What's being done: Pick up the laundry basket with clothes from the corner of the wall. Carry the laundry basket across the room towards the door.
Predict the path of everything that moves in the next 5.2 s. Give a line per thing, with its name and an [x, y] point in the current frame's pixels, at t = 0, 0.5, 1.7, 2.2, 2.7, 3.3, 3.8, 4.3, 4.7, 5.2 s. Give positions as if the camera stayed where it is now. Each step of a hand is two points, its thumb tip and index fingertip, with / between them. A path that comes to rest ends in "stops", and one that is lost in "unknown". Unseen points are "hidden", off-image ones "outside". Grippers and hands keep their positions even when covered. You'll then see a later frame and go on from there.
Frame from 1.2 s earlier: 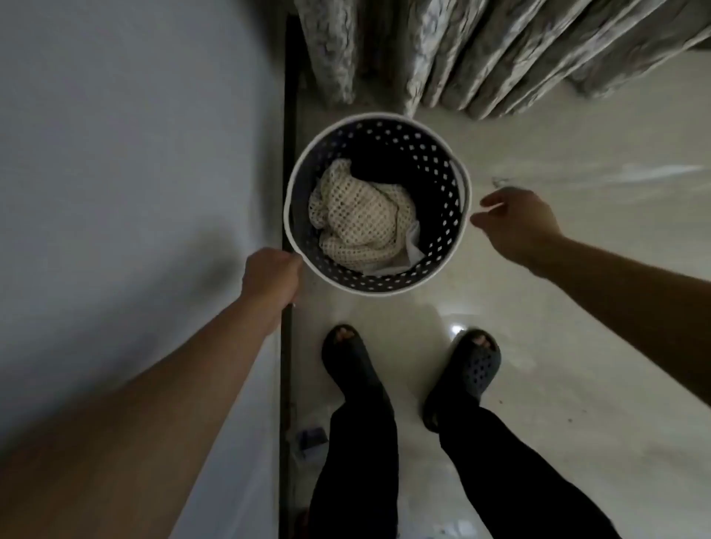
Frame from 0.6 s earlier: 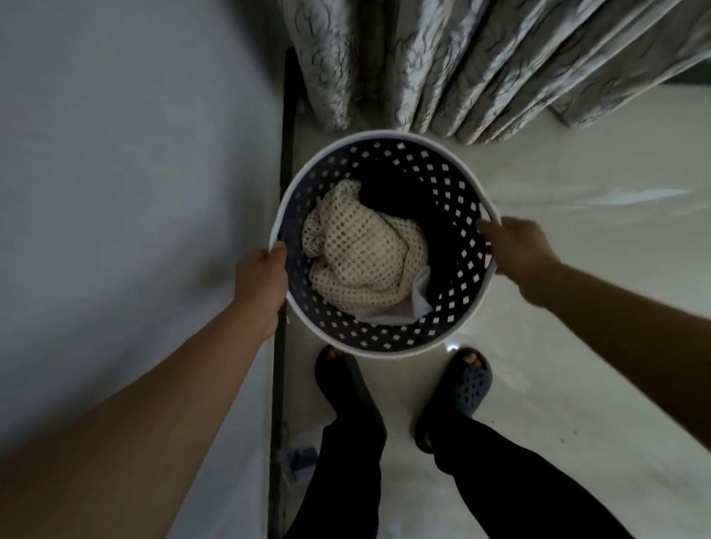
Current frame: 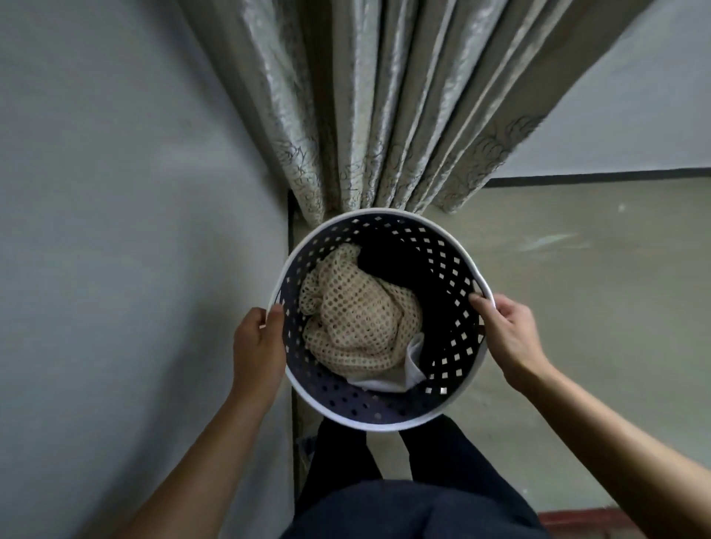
round perforated laundry basket with clothes: [380, 319] [540, 397] outside outside outside outside outside outside outside hidden
left hand: [278, 303]/[279, 330] [381, 263]/[365, 313] outside outside outside outside outside unknown
right hand: [471, 295]/[462, 313] outside/[707, 387] outside outside outside outside outside outside outside unknown

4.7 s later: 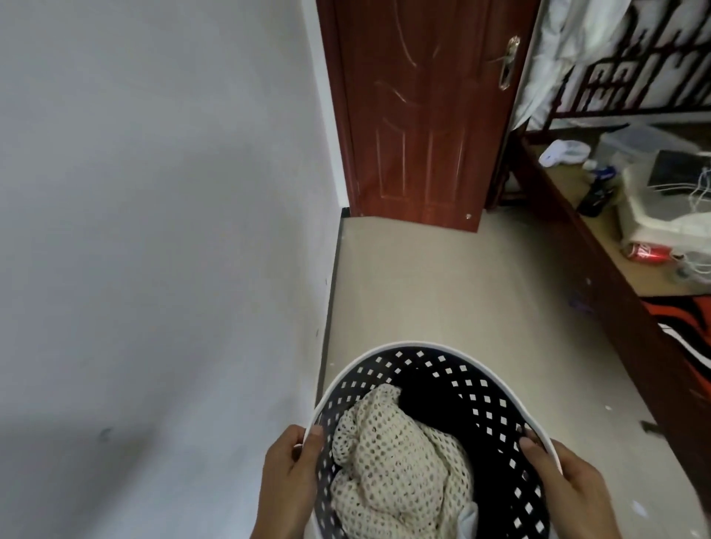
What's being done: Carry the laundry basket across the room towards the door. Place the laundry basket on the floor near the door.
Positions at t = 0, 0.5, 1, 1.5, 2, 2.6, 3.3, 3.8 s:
round perforated laundry basket with clothes: [431, 460] [397, 260] [400, 174] [412, 125] [390, 95] [367, 97] [357, 156] [358, 225]
left hand: [317, 424]/[312, 459] [328, 244]/[326, 256] [353, 159]/[354, 164] [369, 124]/[367, 130] [354, 93]/[357, 97] [340, 102]/[347, 104] [348, 166]/[354, 168] [358, 237]/[359, 238]
right hand: [520, 443]/[514, 438] [455, 244]/[449, 249] [453, 169]/[446, 176] [452, 112]/[445, 119] [423, 85]/[417, 91] [381, 88]/[380, 92] [353, 144]/[362, 150] [357, 212]/[361, 214]

